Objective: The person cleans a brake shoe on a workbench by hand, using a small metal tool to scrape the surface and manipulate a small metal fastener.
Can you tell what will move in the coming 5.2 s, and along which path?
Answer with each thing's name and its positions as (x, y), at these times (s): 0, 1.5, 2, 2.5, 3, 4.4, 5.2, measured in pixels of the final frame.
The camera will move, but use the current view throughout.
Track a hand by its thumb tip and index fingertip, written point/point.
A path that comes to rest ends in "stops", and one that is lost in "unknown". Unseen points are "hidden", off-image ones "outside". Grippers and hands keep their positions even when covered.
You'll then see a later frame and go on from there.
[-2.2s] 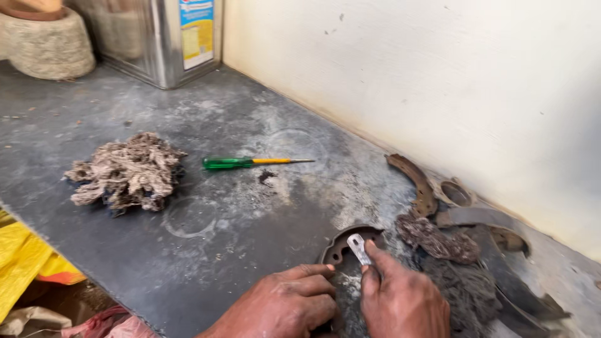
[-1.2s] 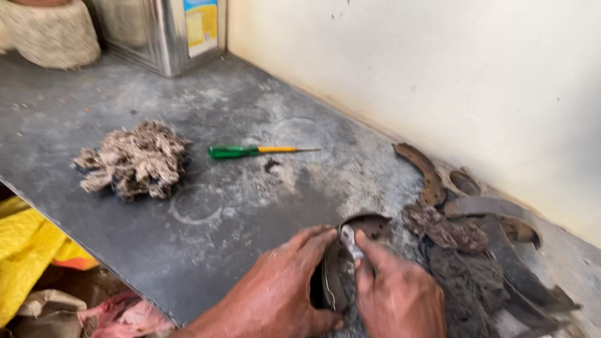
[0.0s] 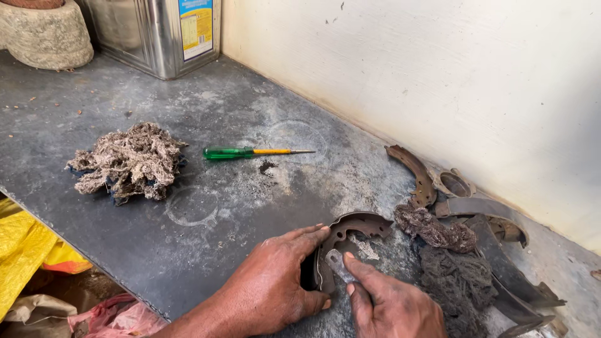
small flat metal scraper: (340, 267) (342, 283) (335, 267) (337, 288) (336, 266) (341, 280) (338, 289)
right hand: (351, 280)/(348, 251) (354, 307)/(351, 272) (348, 300)/(347, 267) (344, 309)/(343, 272) (346, 289)/(345, 259) (354, 300)/(350, 274) (349, 306)/(345, 277)

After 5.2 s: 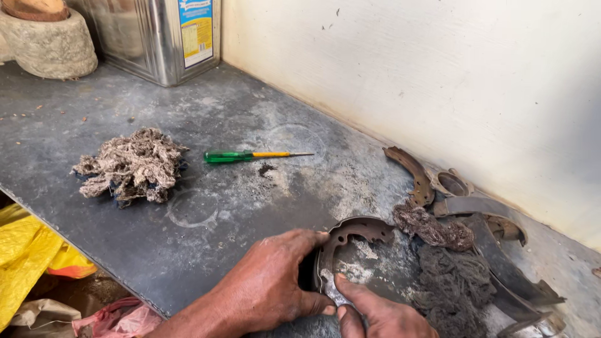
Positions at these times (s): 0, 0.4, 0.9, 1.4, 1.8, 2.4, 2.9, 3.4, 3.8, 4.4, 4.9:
small flat metal scraper: (334, 290) (355, 244) (347, 243) (337, 260) (334, 267) (337, 250) (341, 253) (338, 292) (336, 283) (365, 260) (365, 246)
left hand: (324, 315)/(321, 235) (321, 324)/(318, 230) (323, 315)/(318, 227) (323, 315)/(318, 227) (321, 316)/(317, 228) (324, 317)/(318, 225) (323, 313)/(321, 228) (322, 316)/(319, 227) (321, 313)/(321, 229) (333, 274)/(311, 234) (322, 284)/(317, 234)
right hand: (344, 307)/(341, 278) (363, 260)/(366, 240) (354, 263)/(360, 241) (344, 276)/(345, 248) (344, 279)/(342, 252) (348, 275)/(350, 248) (351, 271)/(351, 246) (344, 309)/(347, 275) (347, 309)/(349, 276) (366, 273)/(371, 251) (370, 264)/(372, 236)

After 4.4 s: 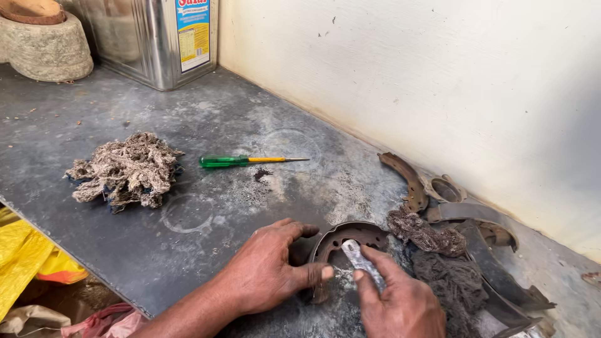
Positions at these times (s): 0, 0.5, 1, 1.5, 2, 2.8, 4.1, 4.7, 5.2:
curved rusty brake shoe: (327, 244) (328, 250) (326, 252) (322, 256) (328, 253) stops
small flat metal scraper: (361, 261) (360, 247) (349, 246) (334, 260) (350, 249) (346, 251) (335, 266) (331, 262) (337, 280)
left hand: (329, 276)/(307, 236) (318, 285)/(313, 236) (316, 281)/(317, 241) (320, 281)/(321, 243) (321, 279)/(322, 239) (320, 278)/(319, 243) (320, 278)/(323, 240) (320, 274)/(322, 236) (321, 269)/(323, 238)
right hand: (361, 275)/(367, 253) (365, 266)/(367, 238) (348, 263)/(353, 245) (341, 265)/(341, 240) (354, 263)/(356, 247) (348, 266)/(352, 240) (339, 276)/(342, 250) (340, 271)/(342, 245) (339, 292)/(340, 262)

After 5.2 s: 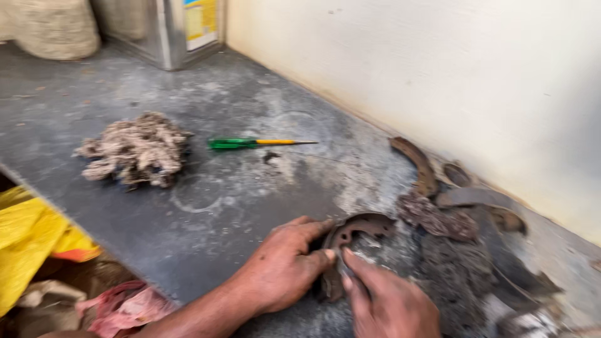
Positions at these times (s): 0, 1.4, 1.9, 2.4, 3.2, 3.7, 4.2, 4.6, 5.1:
small flat metal scraper: (345, 266) (346, 266) (349, 279) (343, 265) (346, 276) (350, 289) (343, 282) (341, 290) (335, 269)
left hand: (330, 255)/(332, 223) (333, 316)/(331, 221) (337, 317)/(333, 222) (336, 315)/(334, 224) (340, 319)/(335, 224) (341, 317)/(335, 222) (341, 310)/(334, 218) (336, 311)/(335, 218) (335, 313)/(332, 223)
right hand: (347, 277)/(347, 248) (356, 289)/(357, 259) (356, 297)/(354, 266) (356, 295)/(358, 259) (357, 298)/(354, 264) (357, 303)/(354, 274) (356, 309)/(350, 274) (350, 308)/(346, 274) (338, 279)/(339, 251)

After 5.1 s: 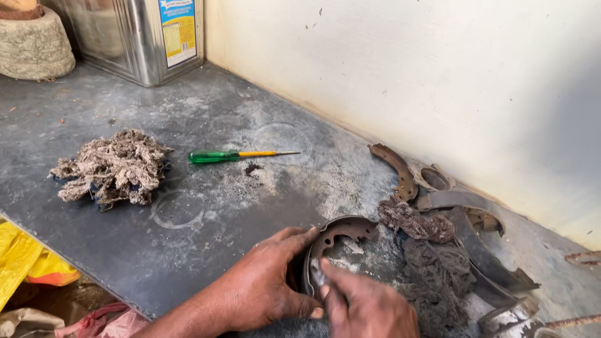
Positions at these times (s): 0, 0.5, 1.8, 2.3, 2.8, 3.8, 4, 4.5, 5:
curved rusty brake shoe: (317, 244) (310, 257) (310, 262) (310, 263) (310, 264) (310, 269) (307, 267) (312, 271) (311, 272)
small flat metal scraper: (318, 274) (319, 278) (353, 241) (355, 241) (331, 250) (345, 239) (329, 245) (335, 246) (335, 248)
left hand: (318, 316)/(314, 229) (317, 260)/(300, 254) (306, 271)/(309, 237) (307, 273)/(313, 236) (307, 271)/(315, 237) (311, 267)/(314, 231) (314, 266)/(318, 231) (312, 269)/(318, 232) (319, 249)/(319, 227)
right hand: (322, 284)/(322, 256) (324, 289)/(322, 264) (353, 252)/(358, 231) (355, 258)/(363, 242) (339, 258)/(342, 235) (352, 259)/(351, 243) (339, 258)/(339, 238) (337, 258)/(339, 234) (340, 261)/(339, 234)

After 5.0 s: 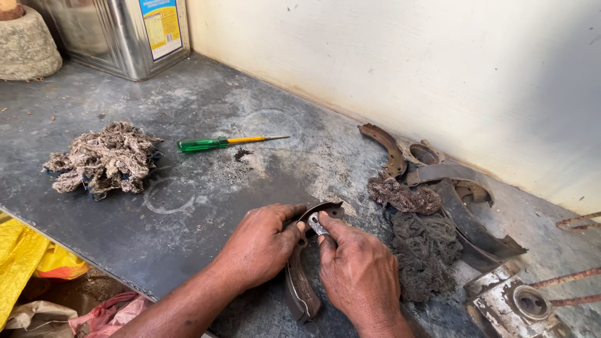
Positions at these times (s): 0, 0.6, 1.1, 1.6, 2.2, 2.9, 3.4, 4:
small flat metal scraper: (318, 225) (345, 220) (329, 221) (330, 223) (326, 226) (325, 220) (325, 217) (303, 255)
right hand: (323, 237)/(322, 212) (344, 225)/(351, 209) (333, 225)/(335, 212) (338, 225)/(343, 207) (332, 230)/(335, 212) (328, 227)/(332, 215) (328, 231)/(332, 216) (307, 265)/(304, 242)

